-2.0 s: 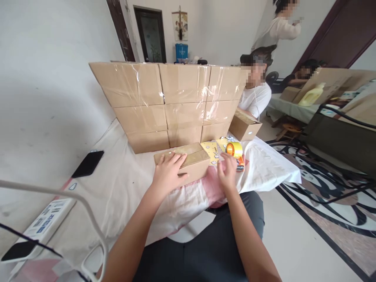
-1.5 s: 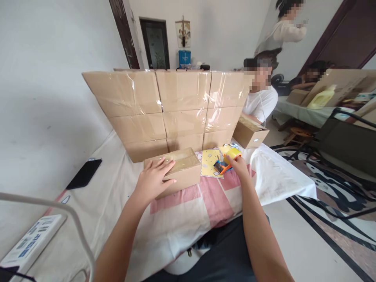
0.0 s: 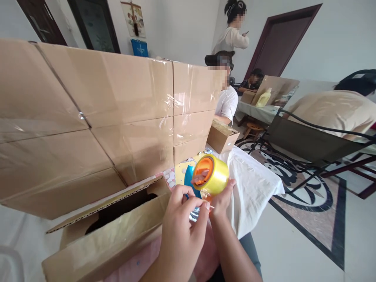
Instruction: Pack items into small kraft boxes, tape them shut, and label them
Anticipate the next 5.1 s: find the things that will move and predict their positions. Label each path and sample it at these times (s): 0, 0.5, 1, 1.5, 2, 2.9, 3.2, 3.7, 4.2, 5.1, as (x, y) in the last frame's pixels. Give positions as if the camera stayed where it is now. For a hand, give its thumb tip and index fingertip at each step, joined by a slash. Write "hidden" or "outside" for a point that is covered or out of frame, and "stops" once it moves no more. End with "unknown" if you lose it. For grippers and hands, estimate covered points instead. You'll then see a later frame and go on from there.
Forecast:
orange and blue tape dispenser with yellow roll: (206, 182) (222, 181) (229, 187) (236, 193) (229, 195) (223, 198) (222, 197) (223, 197) (224, 196) (248, 200)
strip of clear tape: hidden (219, 203) (222, 212) (220, 224) (218, 222) (222, 230) (221, 232) (219, 233) (221, 225) (220, 234)
left hand: (203, 203)/(208, 209) (217, 211)/(217, 224) (217, 216)/(207, 235) (216, 220)/(205, 233) (217, 220)/(207, 231) (221, 227)/(215, 232) (221, 228)/(212, 233) (218, 229)/(212, 232) (220, 223)/(217, 230) unknown
right hand: (233, 179)/(210, 177) (244, 179)/(226, 179) unknown

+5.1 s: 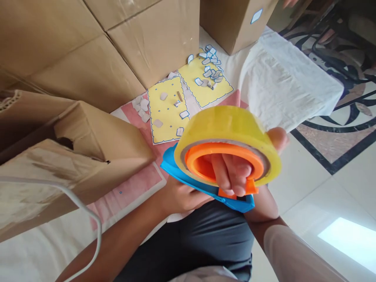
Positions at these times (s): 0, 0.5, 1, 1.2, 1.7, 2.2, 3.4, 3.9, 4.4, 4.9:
small kraft box with yellowish tape marks: (68, 161) (68, 161) (68, 161) (68, 161) (68, 161) (94, 157) (105, 146) (108, 144) (102, 147) (71, 166)
orange and blue tape dispenser with yellow roll: (254, 128) (286, 128) (230, 106) (225, 129) (234, 111) stops
small white label sticker with blue border: (184, 114) (184, 114) hidden hidden hidden hidden hidden hidden (167, 122) (58, 169)
strip of clear tape: (199, 181) (195, 189) outside outside outside hidden (27, 186) (17, 175) (17, 175) outside

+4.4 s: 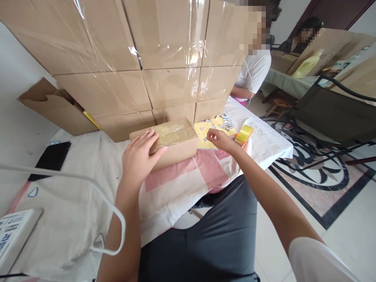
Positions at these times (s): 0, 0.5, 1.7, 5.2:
small kraft box with yellowish tape marks: (167, 143) (165, 142) (180, 136) (236, 92)
small white label sticker with blue border: (207, 139) (204, 128) (207, 132) hidden
strip of clear tape: (172, 134) (154, 134) (176, 134) hidden
left hand: (161, 146)/(158, 135) (142, 152)/(140, 136) (156, 149)/(157, 135) (150, 139)/(153, 146)
right hand: (208, 139)/(208, 141) (187, 135)/(192, 135) (196, 145)/(191, 137) (228, 87)/(249, 80)

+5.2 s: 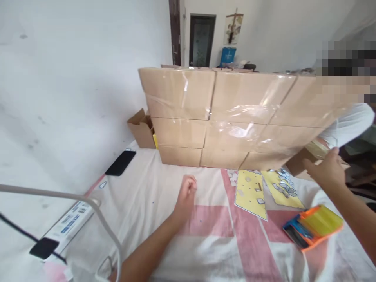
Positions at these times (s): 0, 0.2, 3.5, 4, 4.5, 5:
small kraft box with clear tape marks: (142, 129) (142, 129) (202, 186) (206, 185) (207, 187) (202, 194)
yellow snack carton: (155, 141) (155, 141) (199, 170) (195, 184) (196, 187) (196, 187)
left hand: (194, 182)/(194, 190) (144, 149)/(145, 147) (172, 172)/(175, 172) (172, 171)/(177, 167) (177, 175)/(181, 168) (175, 178)/(175, 175)
right hand: (298, 148)/(334, 146) (194, 169)/(192, 158) (223, 188)/(225, 171) (203, 189)/(206, 182) (263, 213)/(247, 187) (228, 219)/(228, 193)

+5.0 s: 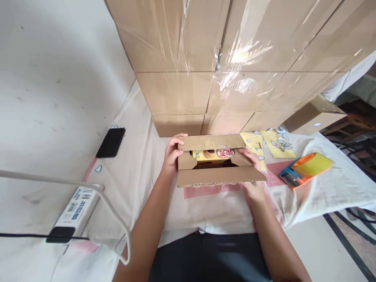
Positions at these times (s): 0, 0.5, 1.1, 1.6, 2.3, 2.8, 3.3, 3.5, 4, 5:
orange and blue tape dispenser with yellow roll: (305, 170) (305, 170) (305, 170) (305, 170) (302, 168) (295, 185) (249, 220) (272, 206) (289, 270) (325, 209)
small kraft box with clear tape marks: (216, 161) (210, 154) (209, 154) (210, 153) (212, 156) (215, 161) (211, 161) stops
strip of clear tape: hidden hidden hidden hidden hidden hidden hidden (241, 274) outside (225, 262)
left hand: (183, 149)/(182, 146) (187, 154)/(184, 147) (186, 156)/(186, 152) (184, 153)/(189, 151) (201, 165)/(198, 153) (212, 172)/(213, 162) (244, 251)/(240, 253) (243, 261)/(234, 269) outside (220, 251)/(218, 241)
right hand: (245, 178)/(238, 156) (238, 158)/(238, 149) (238, 159)/(234, 156) (238, 160)/(236, 150) (311, 165)/(327, 165) (309, 183)/(305, 172) (274, 236)/(253, 229) (317, 215)/(284, 212) outside outside/(346, 207)

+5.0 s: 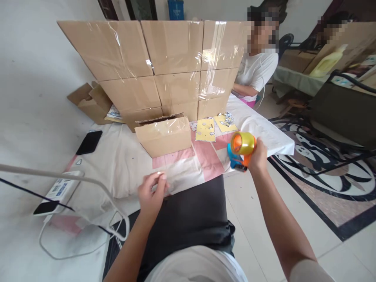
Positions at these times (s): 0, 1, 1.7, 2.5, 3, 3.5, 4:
orange and blue tape dispenser with yellow roll: (241, 150) (224, 130) stops
strip of clear tape: (169, 184) (160, 142) (148, 125) (141, 124) (145, 122) (143, 123) (141, 129)
left hand: (163, 176)/(165, 174) (155, 152)/(153, 148) (141, 135)/(142, 122) (139, 136)/(147, 134) (140, 137)/(147, 131) (142, 139)/(146, 135) (143, 143)/(150, 138)
right hand: (256, 137)/(247, 142) (166, 128)/(159, 125) (152, 124)/(151, 125) (149, 121)/(147, 122) (141, 121)/(144, 115) (137, 117)/(140, 111) (141, 124)/(138, 120)

